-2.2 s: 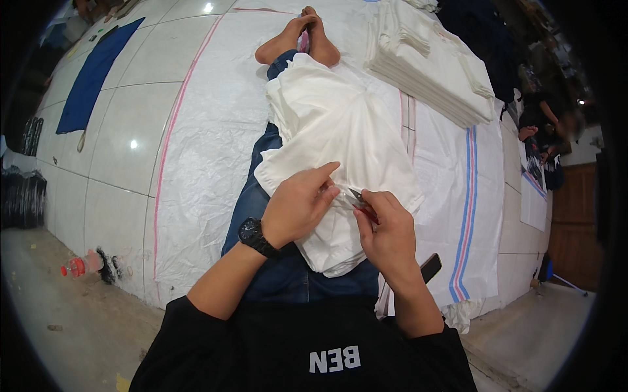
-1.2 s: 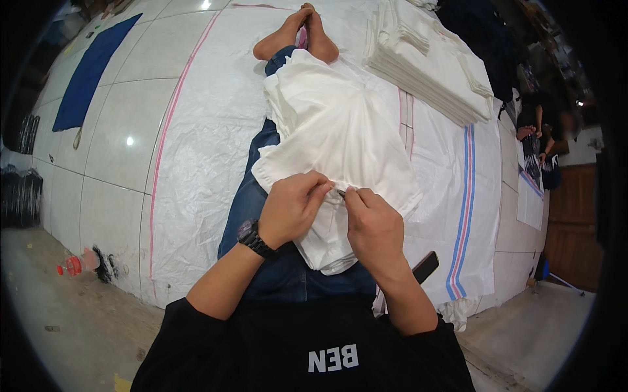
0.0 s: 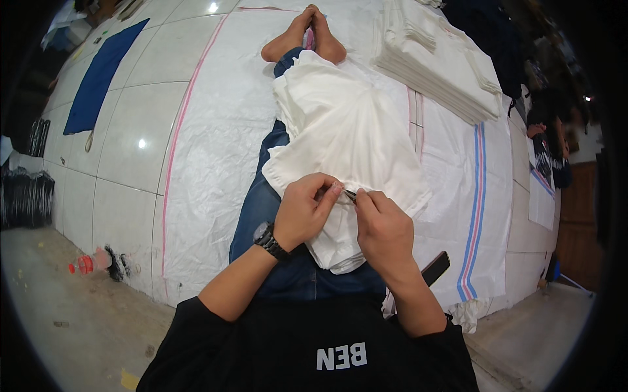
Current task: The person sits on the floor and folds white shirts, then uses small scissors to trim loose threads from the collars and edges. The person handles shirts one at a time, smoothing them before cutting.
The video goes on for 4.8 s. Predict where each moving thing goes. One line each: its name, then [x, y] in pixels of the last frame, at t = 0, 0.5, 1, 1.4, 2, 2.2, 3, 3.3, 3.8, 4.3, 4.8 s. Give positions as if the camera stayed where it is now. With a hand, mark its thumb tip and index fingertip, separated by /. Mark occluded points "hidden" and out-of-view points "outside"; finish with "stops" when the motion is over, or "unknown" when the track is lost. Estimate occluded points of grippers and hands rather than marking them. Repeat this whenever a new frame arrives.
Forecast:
red thread snips: [350, 196] [339, 195] [332, 188] [331, 189] [463, 185] [467, 198] [338, 180] [374, 149] [351, 163] [309, 183] [279, 181]
bunch of loose white T-shirts: [345, 152] [347, 150] [347, 149] [346, 149] [341, 164] [339, 162] [338, 144] [335, 147] [334, 147] [340, 149] [340, 147]
left hand: [339, 187]/[336, 187] [320, 179]/[323, 181] [321, 186]/[320, 187] [312, 188]/[313, 189] [220, 204]/[214, 190] [258, 180]/[261, 174] [286, 160]/[275, 141] [286, 158]/[292, 142] [298, 189]/[298, 177] [278, 183]/[282, 189] [270, 181]/[276, 185]
right hand: [359, 209]/[360, 194] [351, 213]/[349, 192] [340, 200]/[339, 187] [343, 204]/[340, 188] [446, 176]/[445, 174] [453, 190]/[450, 183] [314, 175]/[315, 171] [357, 146]/[355, 155] [335, 165]/[344, 147] [307, 190]/[308, 173] [288, 195]/[286, 176]

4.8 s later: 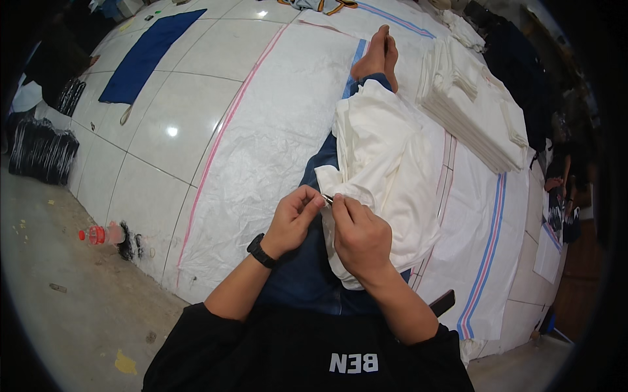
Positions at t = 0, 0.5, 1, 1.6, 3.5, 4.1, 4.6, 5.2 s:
red thread snips: [330, 200] [325, 201] [373, 207] [459, 196] [496, 314] [481, 293] [559, 330] hidden
bunch of loose white T-shirts: [385, 178] [386, 180] [379, 182] [379, 180] [405, 235] [410, 217] [519, 210] [363, 201]
left hand: [318, 198]/[321, 203] [310, 195]/[315, 200] [273, 186]/[278, 192] [351, 225]/[363, 201] [407, 115]/[388, 104] [413, 101]/[414, 83] unknown
right hand: [336, 215]/[338, 196] [333, 219]/[333, 196] [370, 210]/[374, 193] [449, 174]/[449, 194] [489, 304]/[479, 312] [472, 282]/[473, 286] [571, 288]/[561, 307] [469, 219]/[469, 220]

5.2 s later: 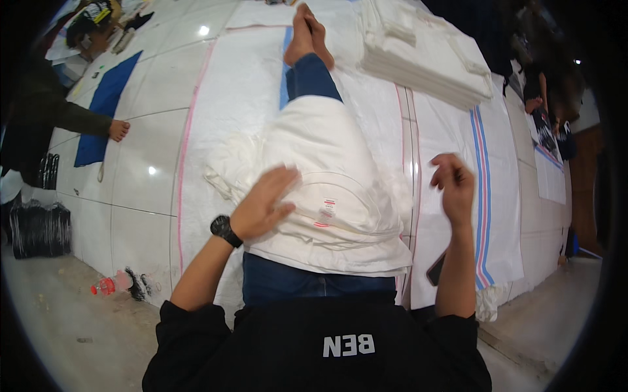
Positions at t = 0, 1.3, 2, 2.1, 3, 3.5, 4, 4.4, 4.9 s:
red thread snips: hidden [395, 221] [372, 223] [392, 227] [328, 213] [288, 210] [424, 202] [430, 209] [411, 216]
bunch of loose white T-shirts: [319, 181] [325, 181] [326, 179] [322, 183] [306, 181] [302, 181] [311, 187] [317, 183] [320, 178]
left hand: [287, 197]/[284, 167] [356, 215]/[353, 212] [321, 197]/[327, 198] [264, 195]/[273, 195] [287, 211]/[287, 210] [275, 201]/[277, 200] [188, 212]/[177, 198] [337, 238]/[334, 224] [377, 211]/[372, 202]
right hand: [437, 165]/[437, 165] [382, 222]/[392, 206] [372, 230]/[375, 215] [382, 231]/[388, 215] [317, 219]/[320, 202] [294, 219]/[294, 211] [401, 202]/[403, 186] [414, 205]/[406, 206] [399, 209]/[391, 211]

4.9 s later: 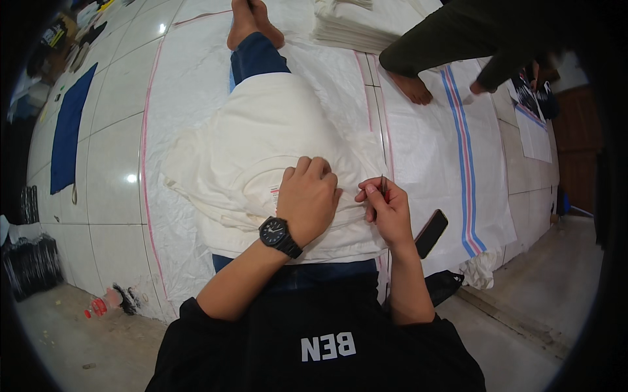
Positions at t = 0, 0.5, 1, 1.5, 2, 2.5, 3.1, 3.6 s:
red thread snips: [383, 190] [391, 182] [389, 183] [377, 203] [379, 202] [350, 229] [369, 216] [289, 215]
bunch of loose white T-shirts: [273, 162] [283, 165] [272, 165] [270, 166] [272, 167] [271, 170] [265, 173] [256, 159]
left hand: [341, 189]/[334, 180] [292, 234]/[289, 237] [306, 237]/[305, 209] [326, 205]/[319, 193] [315, 207]/[315, 209] [313, 223]/[313, 226] [183, 242]/[182, 242] [262, 190]/[238, 195]
right hand: [368, 184]/[360, 187] [372, 174]/[367, 183] [355, 185]/[371, 193] [360, 187]/[377, 195] [360, 191]/[373, 199] [347, 232]/[352, 213] [355, 216]/[362, 197] [290, 222]/[284, 206]

